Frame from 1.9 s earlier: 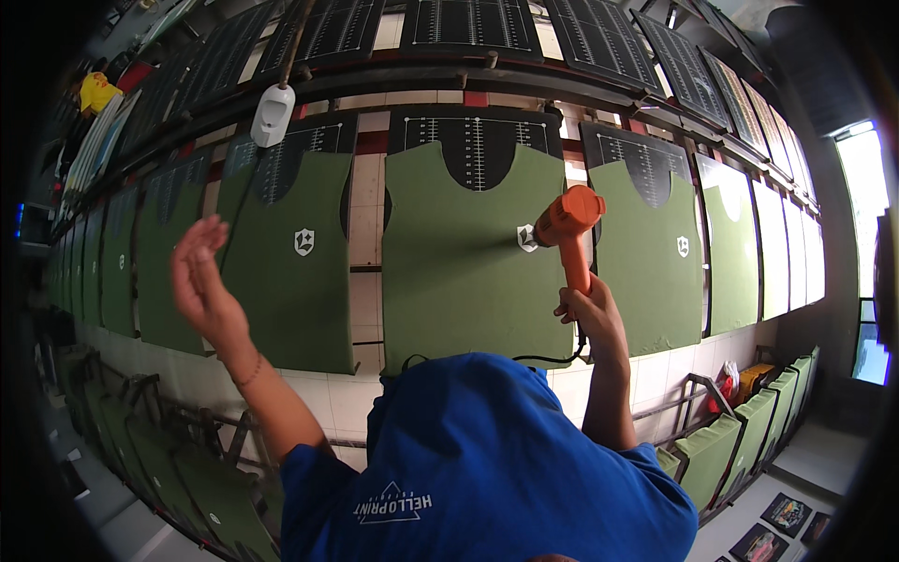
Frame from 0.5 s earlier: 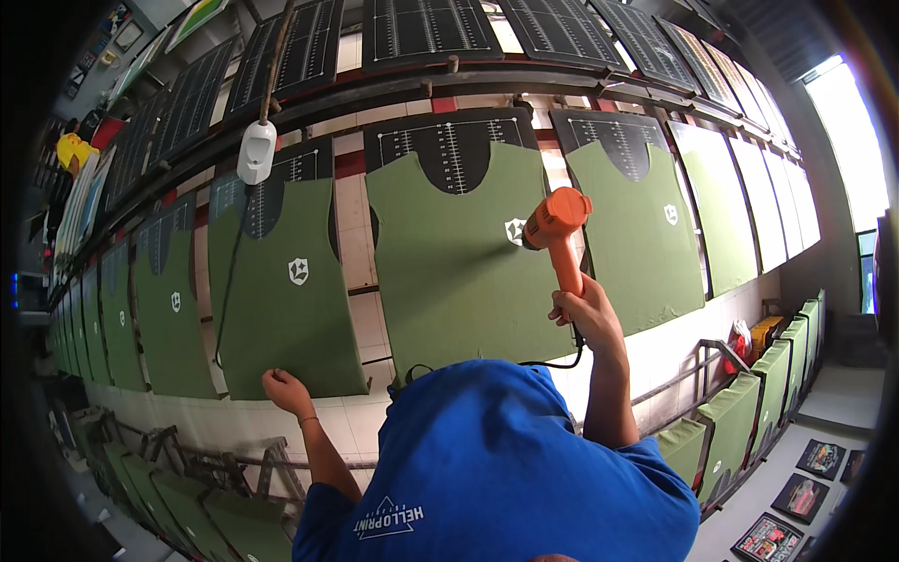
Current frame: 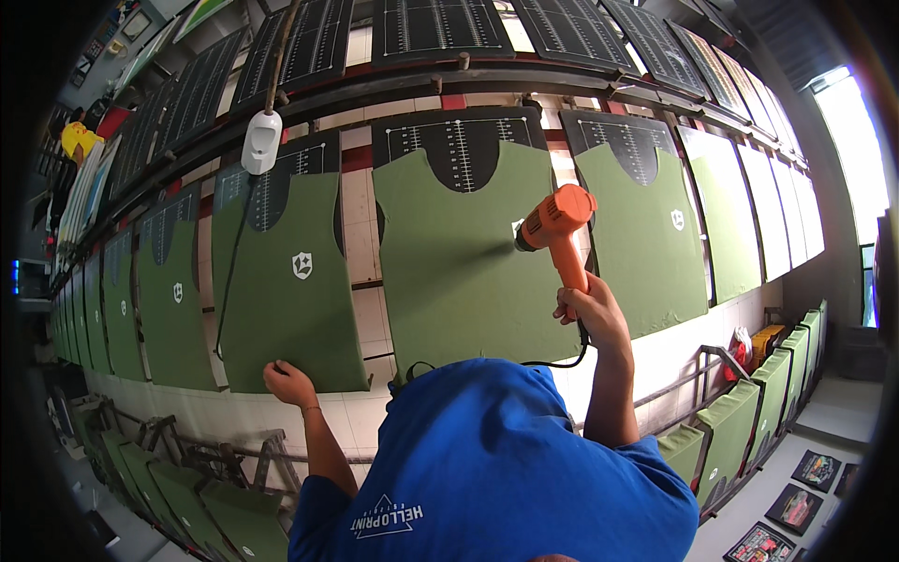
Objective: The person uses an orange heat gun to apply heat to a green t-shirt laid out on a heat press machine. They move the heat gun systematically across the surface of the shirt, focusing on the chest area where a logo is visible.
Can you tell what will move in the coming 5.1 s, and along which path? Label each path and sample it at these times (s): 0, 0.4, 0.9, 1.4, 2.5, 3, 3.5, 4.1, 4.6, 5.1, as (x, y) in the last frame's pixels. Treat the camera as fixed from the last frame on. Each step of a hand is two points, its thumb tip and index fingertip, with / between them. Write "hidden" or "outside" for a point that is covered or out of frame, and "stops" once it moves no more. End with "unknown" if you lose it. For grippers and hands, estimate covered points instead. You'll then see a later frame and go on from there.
orange heat gun: (558, 229) (551, 226) (548, 219) (548, 209) (487, 254) (242, 307) (252, 250) (259, 251) stops
power cord with white socket: (261, 143) (262, 145) (262, 145) (260, 145) (294, 133) hidden (89, 293) (117, 288) (132, 271) (122, 255)
left hand: (278, 362)/(274, 365) (277, 362)/(274, 364) (277, 362)/(274, 364) (277, 361)/(274, 364) (229, 331)/(227, 336) (112, 421)/(117, 426) (138, 388)/(142, 392) (154, 368)/(156, 371) (156, 361)/(151, 363) (175, 340)/(167, 349)
right hand: (561, 292)/(560, 287) (557, 289)/(554, 282) (552, 279)/(552, 274) (553, 267)/(553, 264) (492, 325)/(490, 308) (259, 359)/(266, 355) (256, 303)/(266, 302) (259, 307)/(272, 304) stops

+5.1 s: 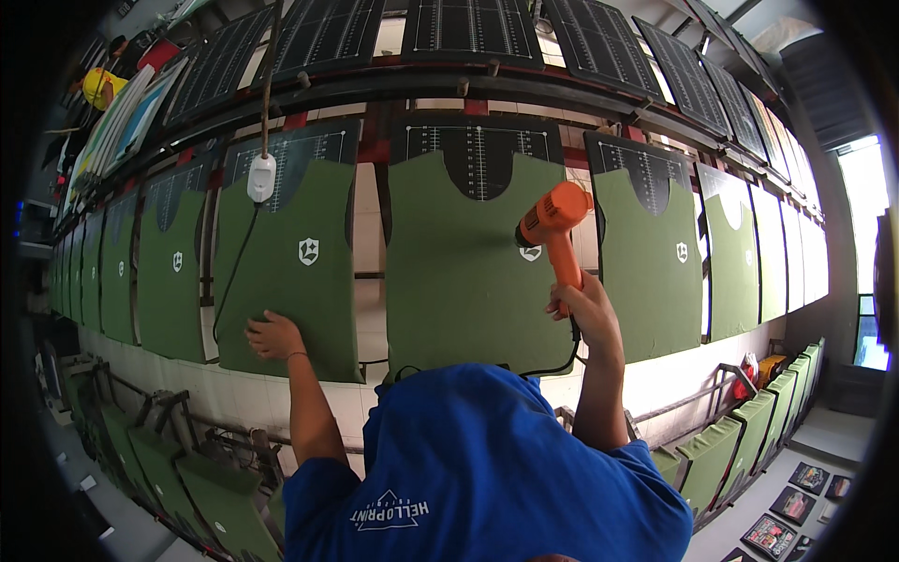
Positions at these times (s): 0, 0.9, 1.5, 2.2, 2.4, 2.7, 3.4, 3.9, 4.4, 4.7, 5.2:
orange heat gun: (556, 226) (573, 229) (574, 233) (567, 242) (573, 240) (574, 244) (572, 252) (565, 252) (559, 245) (556, 243) (556, 233)
right hand: (555, 285)/(555, 283) (572, 284)/(568, 281) (572, 292)/(571, 289) (567, 300)/(565, 297) (571, 298)/(570, 292) (572, 301)/(572, 296) (572, 311)/(570, 306) (570, 312)/(568, 308) (563, 307)/(561, 303) (559, 304)/(557, 299) (557, 295)/(556, 289)

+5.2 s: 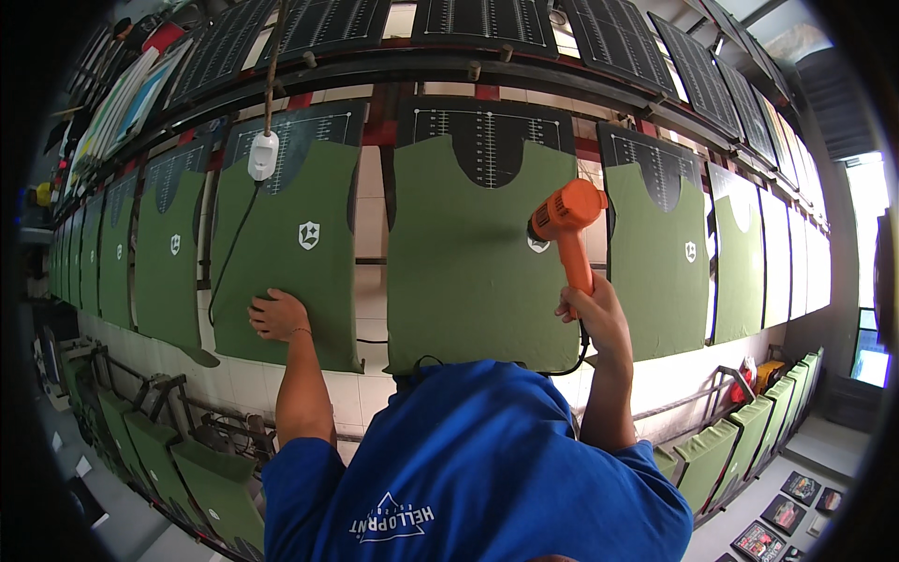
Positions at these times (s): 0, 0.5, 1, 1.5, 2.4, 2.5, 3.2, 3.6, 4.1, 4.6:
orange heat gun: (567, 225) (567, 218) (571, 238) (578, 247) (575, 247) (575, 246) (569, 221) (584, 224) (586, 225) (491, 265)
right hand: (567, 289)/(566, 283) (566, 279)/(565, 275) (572, 304)/(570, 299) (579, 313)/(576, 305) (579, 314)/(575, 304) (577, 313)/(573, 302) (569, 285)/(567, 279) (579, 284)/(577, 279) (583, 287)/(579, 280) (501, 334)/(495, 307)

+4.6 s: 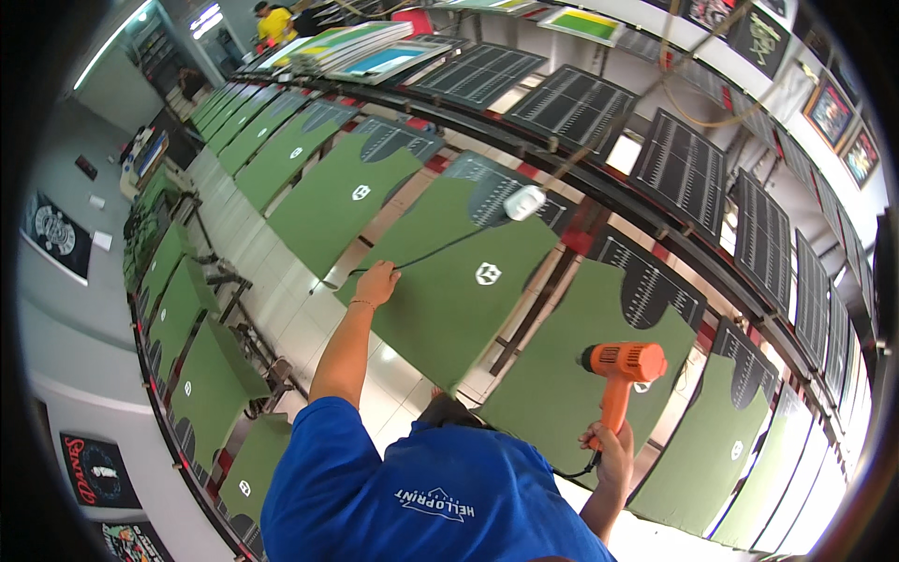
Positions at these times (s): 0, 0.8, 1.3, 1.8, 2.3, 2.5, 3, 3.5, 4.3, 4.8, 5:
orange heat gun: (620, 375) (456, 230) (491, 251) (487, 246) (489, 246) (490, 244) (495, 246) (497, 247) (502, 251) (498, 255) (493, 256)
power cord with white socket: (524, 202) (292, 120) (306, 147) (347, 126) (328, 97) stops
left hand: (394, 272)/(386, 266) (259, 202)/(257, 207) (280, 200)/(278, 204) (294, 200)/(287, 195) (361, 229)/(359, 212) (389, 248)/(390, 228) (397, 253)/(395, 233) stops
right hand: (599, 426)/(601, 407) (428, 281)/(447, 275) (456, 286)/(463, 291) (453, 283)/(456, 284) (457, 280)/(462, 284) (458, 279)/(464, 282) (461, 280)/(468, 283) (464, 281)/(470, 283) (466, 282)/(473, 287) (462, 289)/(470, 293) (459, 289)/(466, 295)

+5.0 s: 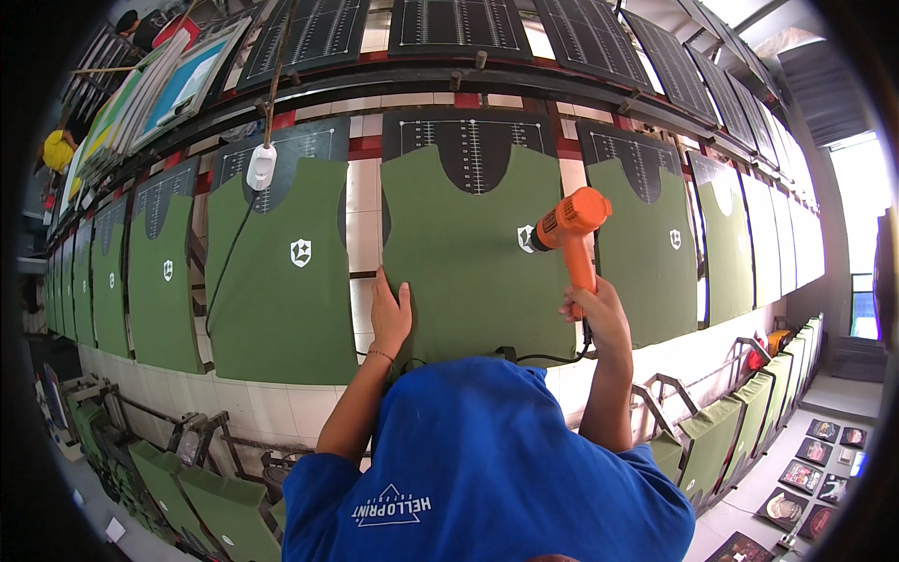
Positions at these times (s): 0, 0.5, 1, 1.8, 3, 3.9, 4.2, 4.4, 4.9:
orange heat gun: (572, 232) (564, 232) (566, 242) (574, 238) (551, 219) (556, 234) (560, 238) (563, 239) (571, 247)
right hand: (571, 287)/(571, 286) (565, 290)/(563, 287) (564, 301)/(564, 299) (574, 297)/(572, 293) (556, 279)/(554, 276) (561, 293)/(560, 291) (563, 296)/(563, 294) (566, 298)/(566, 296) (572, 306)/(570, 303)

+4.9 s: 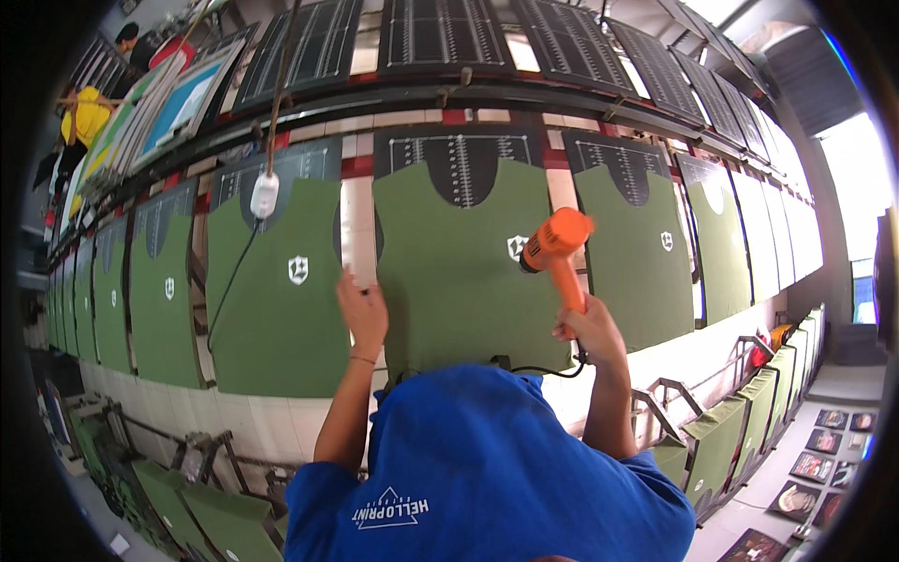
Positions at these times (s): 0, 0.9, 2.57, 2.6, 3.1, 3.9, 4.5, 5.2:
orange heat gun: (556, 253) (560, 222) (264, 255) (264, 256) (262, 255) (272, 254) stops
power cord with white socket: (264, 195) (231, 274) (139, 295) (139, 295) (149, 296) stops
left hand: (368, 285)/(346, 270) (211, 364)/(209, 367) (155, 362)/(151, 370) stops
right hand: (560, 310)/(559, 308) (547, 285)/(546, 277) (263, 313)/(276, 302) (263, 313)/(276, 303) (260, 312)/(273, 305) (266, 311)/(280, 303) (270, 314)/(280, 304) (269, 319)/(281, 312)

